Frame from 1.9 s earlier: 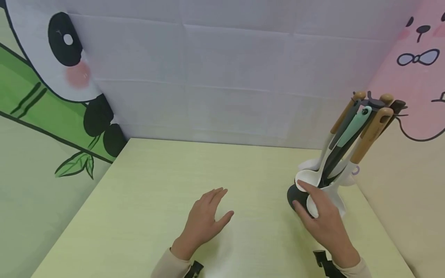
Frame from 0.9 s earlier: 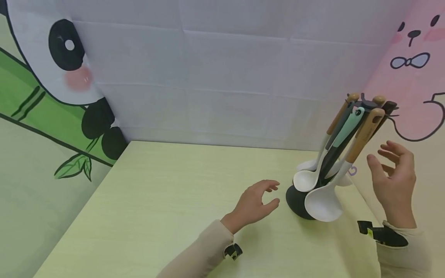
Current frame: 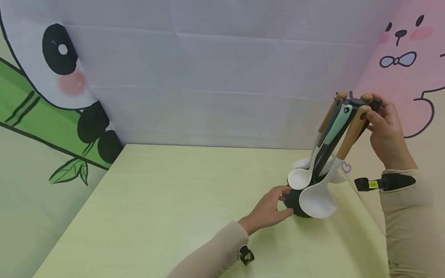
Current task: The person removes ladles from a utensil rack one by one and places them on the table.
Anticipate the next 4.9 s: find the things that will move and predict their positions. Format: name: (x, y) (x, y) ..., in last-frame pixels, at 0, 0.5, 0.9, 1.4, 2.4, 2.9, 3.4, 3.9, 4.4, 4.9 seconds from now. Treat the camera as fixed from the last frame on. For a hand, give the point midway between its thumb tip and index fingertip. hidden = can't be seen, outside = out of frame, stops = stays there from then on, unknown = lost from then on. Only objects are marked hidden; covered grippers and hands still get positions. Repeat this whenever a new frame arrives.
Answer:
dark utensil rack with hanging ladles: (323, 157) (323, 156) (323, 156) (322, 157) (316, 161) (309, 167) (297, 166) (288, 173) (283, 182) (285, 185)
white ladle with gray handle: (316, 151) (316, 151) (316, 151) (315, 151) (307, 155) (298, 161) (286, 164) (276, 173) (271, 179) (271, 180)
white ladle with wooden handle: (318, 134) (318, 134) (318, 134) (316, 134) (310, 138) (299, 143) (285, 145) (274, 152) (269, 157) (270, 159)
left hand: (285, 198) (284, 195) (284, 193) (282, 189) (280, 181) (274, 173) (274, 166) (273, 162) (270, 163) (271, 167)
right hand: (359, 104) (353, 105) (350, 107) (351, 107) (344, 108) (332, 112) (319, 111) (309, 115) (303, 124) (305, 128)

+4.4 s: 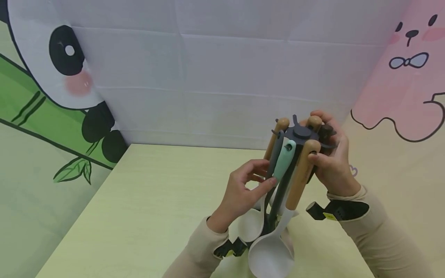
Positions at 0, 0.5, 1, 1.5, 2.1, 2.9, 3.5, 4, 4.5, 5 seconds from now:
dark utensil rack with hanging ladles: (280, 193) (280, 196) (273, 206) (273, 206) (271, 207) (274, 206) (280, 195) (281, 195) (278, 201) (277, 200)
white ladle with gray handle: (266, 189) (268, 189) (264, 196) (259, 193) (257, 193) (251, 188) (250, 178) (246, 177) (235, 176) (219, 172)
left hand: (266, 172) (266, 176) (262, 184) (259, 183) (256, 181) (253, 180) (251, 170) (246, 168) (235, 165) (219, 161)
right hand: (301, 132) (302, 136) (302, 142) (303, 136) (300, 136) (303, 137) (306, 129) (307, 129) (305, 133) (304, 133)

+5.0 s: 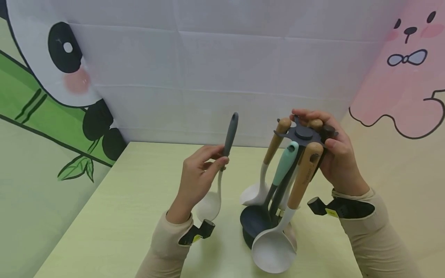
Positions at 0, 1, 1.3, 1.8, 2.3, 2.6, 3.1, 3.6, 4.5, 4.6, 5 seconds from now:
dark utensil rack with hanging ladles: (281, 192) (288, 180) (288, 180) (290, 179) (290, 180) (288, 180) (282, 191) (273, 205) stops
white ladle with gray handle: (222, 167) (202, 163) (194, 164) (179, 166) (161, 171) (155, 172) (141, 178) (127, 186) (120, 192) (121, 192) (119, 196)
left hand: (223, 155) (200, 151) (192, 151) (177, 152) (159, 157) (152, 158) (140, 163) (127, 168) (121, 175) (121, 176) (120, 180)
right hand: (307, 127) (311, 118) (311, 119) (312, 120) (312, 119) (311, 119) (308, 127) (303, 138) stops

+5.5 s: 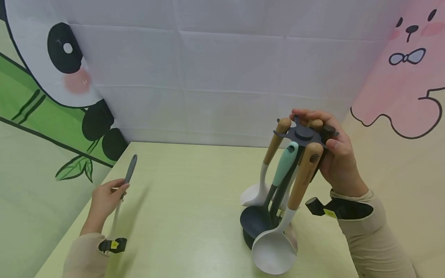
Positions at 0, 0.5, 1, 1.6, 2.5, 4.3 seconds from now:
white ladle with gray handle: (121, 198) (119, 201) (118, 203) (116, 207) (113, 210) hidden
left hand: (122, 183) (120, 186) (118, 189) (116, 192) (113, 197) unknown

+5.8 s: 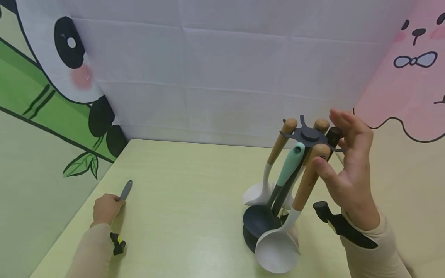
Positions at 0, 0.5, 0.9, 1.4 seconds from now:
dark utensil rack with hanging ladles: (285, 193) (286, 193) (305, 159) (314, 137)
white ladle with gray handle: (115, 213) (116, 213) (129, 208) (139, 205)
white ladle with wooden handle: (269, 164) (269, 164) (290, 138) (299, 119)
left hand: (117, 202) (117, 201) (129, 198) (137, 195)
right hand: (319, 133) (317, 131) (327, 107) (333, 86)

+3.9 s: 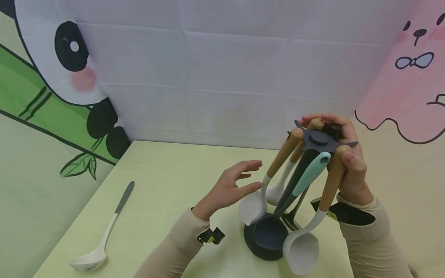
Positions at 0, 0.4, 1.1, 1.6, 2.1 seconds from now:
dark utensil rack with hanging ladles: (289, 192) (300, 181) (300, 181) (291, 197) (260, 241)
white ladle with wooden handle: (268, 176) (275, 170) (275, 169) (270, 178) (249, 205)
left hand: (254, 173) (271, 173) (272, 175) (265, 183) (246, 208)
right hand: (322, 131) (330, 122) (330, 122) (326, 137) (309, 172)

